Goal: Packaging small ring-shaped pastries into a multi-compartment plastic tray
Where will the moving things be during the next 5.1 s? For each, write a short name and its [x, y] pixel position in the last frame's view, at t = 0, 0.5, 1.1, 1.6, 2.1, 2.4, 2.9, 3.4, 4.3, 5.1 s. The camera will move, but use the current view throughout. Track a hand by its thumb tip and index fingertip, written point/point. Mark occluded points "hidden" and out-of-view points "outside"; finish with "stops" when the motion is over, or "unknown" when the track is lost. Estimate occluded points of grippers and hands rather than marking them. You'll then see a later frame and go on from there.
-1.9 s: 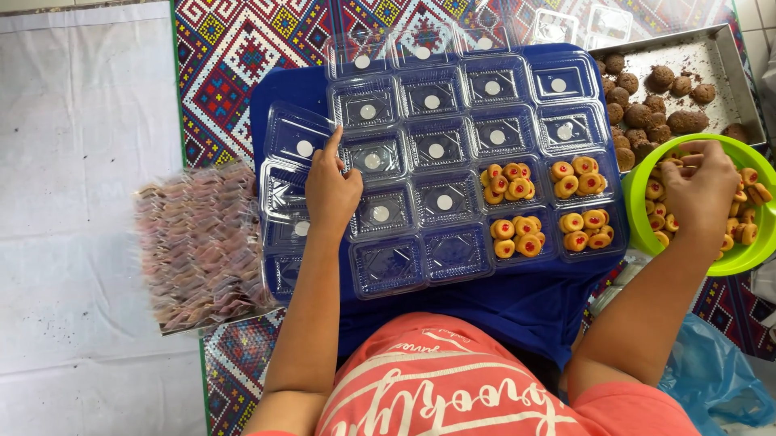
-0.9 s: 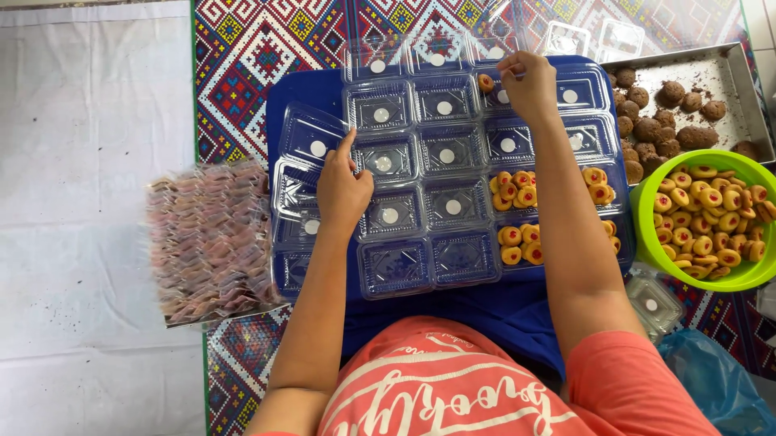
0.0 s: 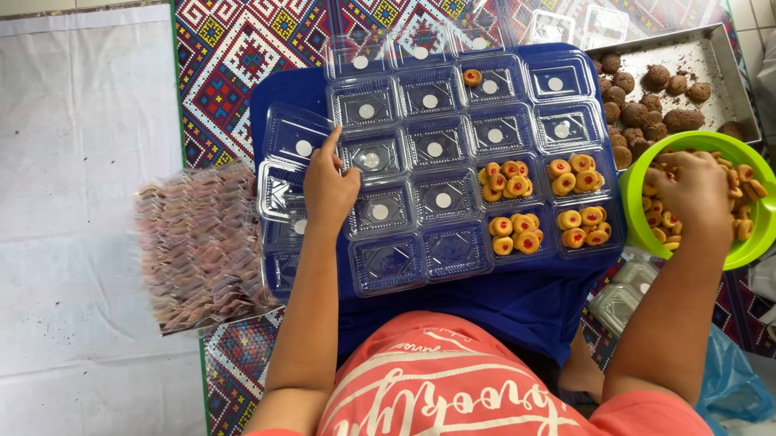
ring pastry with red jam: hidden hidden hidden hidden hidden [669, 165] [292, 221] [309, 221] stops
clear hinged plastic container: [295, 172] [295, 179] [300, 183] [297, 194] [314, 196] stops
left hand: [348, 170]/[338, 126] [332, 153]/[321, 127] [318, 189]/[294, 152] [325, 217]/[286, 183] [327, 246]/[290, 202] [334, 246]/[294, 205] [325, 246]/[260, 218] [325, 248]/[253, 218] [705, 176]/[708, 173] [723, 210]/[709, 195]
right hand: [648, 171]/[660, 161] [646, 173]/[660, 162] [648, 176]/[657, 167] [649, 176]/[653, 171] [652, 167]/[668, 155] [678, 159]/[702, 148] [296, 219]/[283, 205] [335, 204]/[326, 180] [728, 184]/[727, 159] [722, 182]/[721, 158]

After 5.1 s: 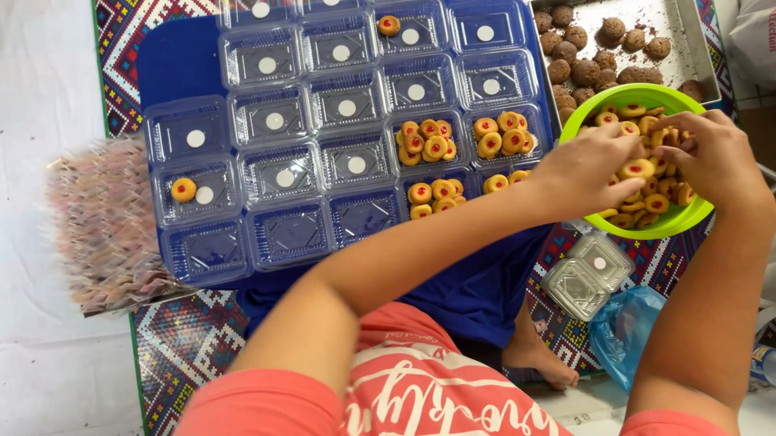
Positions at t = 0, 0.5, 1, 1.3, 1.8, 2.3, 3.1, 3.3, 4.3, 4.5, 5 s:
ring pastry with red jam: [635, 171] [207, 201] [201, 250] [208, 251] [207, 250] [200, 248] [208, 243] stops
ring pastry with red jam: hidden hidden hidden [289, 226] [261, 235] [236, 243] stops
ring pastry with red jam: hidden hidden hidden hidden hidden hidden hidden hidden hidden [637, 126] [647, 101]
left hand: [640, 179]/[629, 162] [223, 210]/[208, 196] [218, 259]/[194, 244] [213, 260]/[197, 243] [223, 261]/[204, 244] [208, 254]/[197, 241] [203, 268]/[196, 264] [186, 257]/[181, 249] [190, 242]/[190, 231] [189, 244]/[192, 233] [179, 247]/[186, 237]
right hand: [661, 150]/[660, 124] [671, 143]/[679, 123] [646, 112]/[660, 83] [288, 239]/[276, 212] [244, 246]/[233, 237] [228, 260]/[229, 239] [602, 120]/[609, 140] [646, 137]/[653, 129] [621, 132]/[632, 130] [635, 127]/[648, 126] [629, 108]/[639, 99]

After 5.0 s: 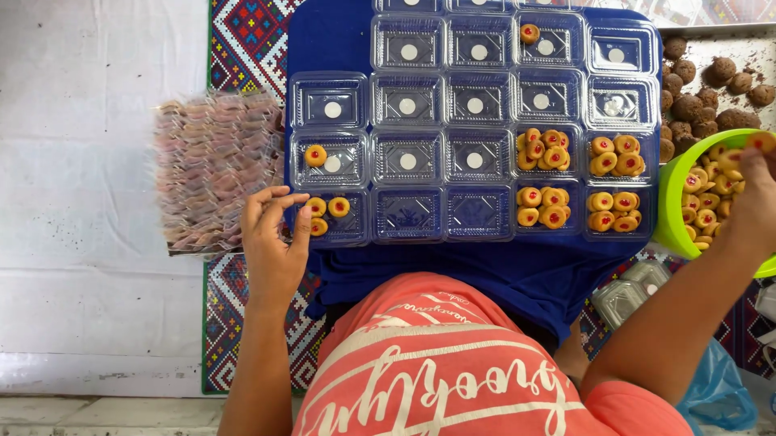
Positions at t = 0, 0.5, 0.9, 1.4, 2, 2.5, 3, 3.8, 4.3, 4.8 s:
ring pastry with red jam: [760, 143] [327, 214] [332, 217] [337, 221] [336, 227] stops
left hand: [306, 208]/[306, 198] [334, 214]/[327, 208] [348, 223]/[337, 220] [348, 224]/[338, 215] [333, 207]/[331, 201] [387, 229]/[392, 220] [356, 242]/[360, 232] [350, 198]/[307, 161] [336, 198]/[295, 158] [354, 213]/[317, 166]
right hand: [737, 147]/[751, 140] [334, 221]/[331, 210] [339, 201]/[330, 191] [412, 186]/[408, 174] outside [718, 169]/[745, 153] [725, 166]/[742, 146] [341, 157]/[326, 119] [643, 208]/[672, 205] [633, 307]/[643, 324]

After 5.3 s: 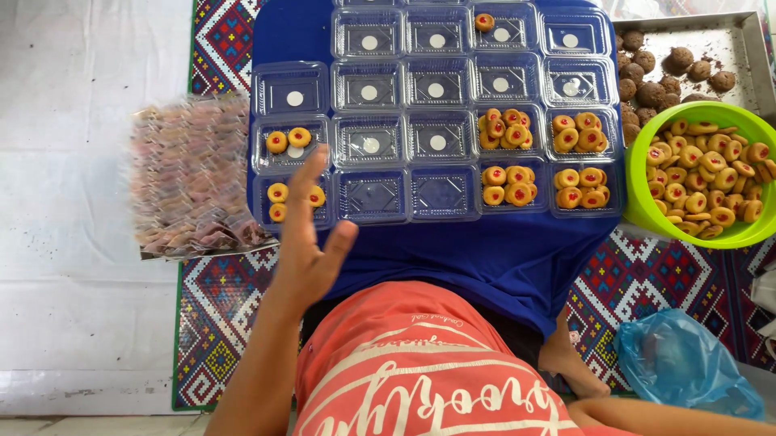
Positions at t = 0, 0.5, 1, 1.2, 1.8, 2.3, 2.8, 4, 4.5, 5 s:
stack of clear plastic containers: [550, 271] [395, 222] [404, 250] [406, 250] [411, 266] [412, 269] [413, 270] [166, 303] [210, 296] [210, 296]
clear hinged plastic container: hidden hidden hidden hidden hidden hidden hidden [492, 219] [436, 202] [338, 160]
left hand: [353, 229]/[328, 164] [372, 221]/[337, 169] [390, 237]/[375, 189] [391, 234]/[378, 189] [406, 254]/[387, 206] [377, 236]/[380, 204] [376, 241]/[385, 206] [142, 317]/[142, 298] [191, 264]/[137, 275] [292, 144]/[306, 107]

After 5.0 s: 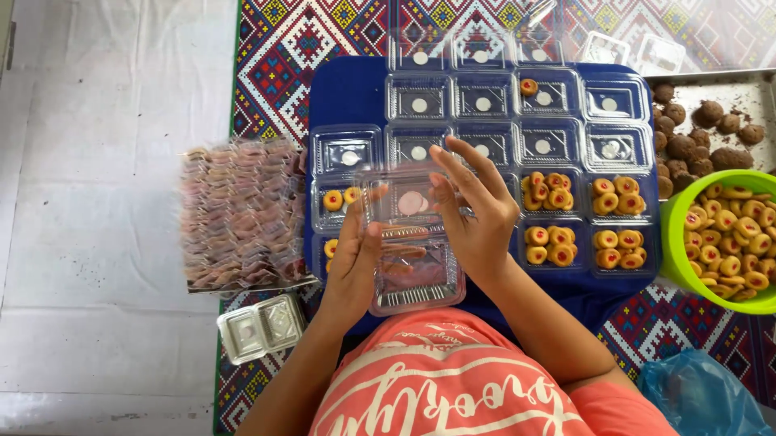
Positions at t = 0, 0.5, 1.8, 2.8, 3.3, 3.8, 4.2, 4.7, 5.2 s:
ring pastry with red jam: hidden hidden hidden hidden hidden hidden [693, 217] [695, 215] [511, 239]
clear hinged plastic container: [412, 241] [356, 171] [347, 127] [345, 128] [343, 121] stops
clear hinged plastic container: hidden [354, 155] [352, 65] [341, 75] stops
left hand: [375, 231]/[382, 190] [312, 131]/[340, 126] [299, 123]/[326, 129] [337, 145]/[332, 110] [342, 150]/[318, 108] [435, 236]/[422, 190] [449, 268]/[444, 225] [463, 295]/[463, 253] [456, 255]/[471, 236]
right hand: [438, 176]/[435, 151] [375, 94]/[375, 98] [376, 22]/[370, 22] [492, 88]/[505, 16] [738, 190]/[752, 186] [720, 191]/[763, 196] [685, 227]/[701, 213] [687, 230]/[683, 203] [494, 257]/[495, 225]

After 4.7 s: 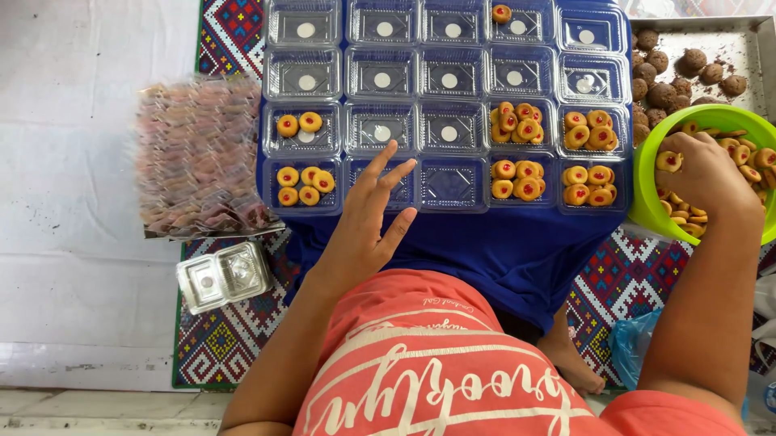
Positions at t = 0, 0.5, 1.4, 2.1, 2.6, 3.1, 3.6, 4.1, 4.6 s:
ring pastry with red jam: [669, 160] [466, 151] [294, 74] [295, 68] stops
ring pastry with red jam: hidden hidden hidden hidden hidden hidden hidden [710, 165] [562, 142]
left hand: [412, 208]/[415, 165] [408, 168]/[428, 156] [287, 77]/[291, 58] [354, 73]/[356, 54] [516, 190]/[532, 183] [502, 202]/[519, 199] [479, 199]/[497, 195] [482, 200]/[498, 199] [471, 164]/[485, 156]
right hand: [661, 176]/[659, 149] [449, 173]/[450, 136] [317, 97]/[308, 58] [514, 61]/[537, 29] [706, 174]/[729, 150] [702, 176]/[723, 153] [693, 182]/[714, 153] [695, 174]/[717, 153] [554, 163]/[559, 129]

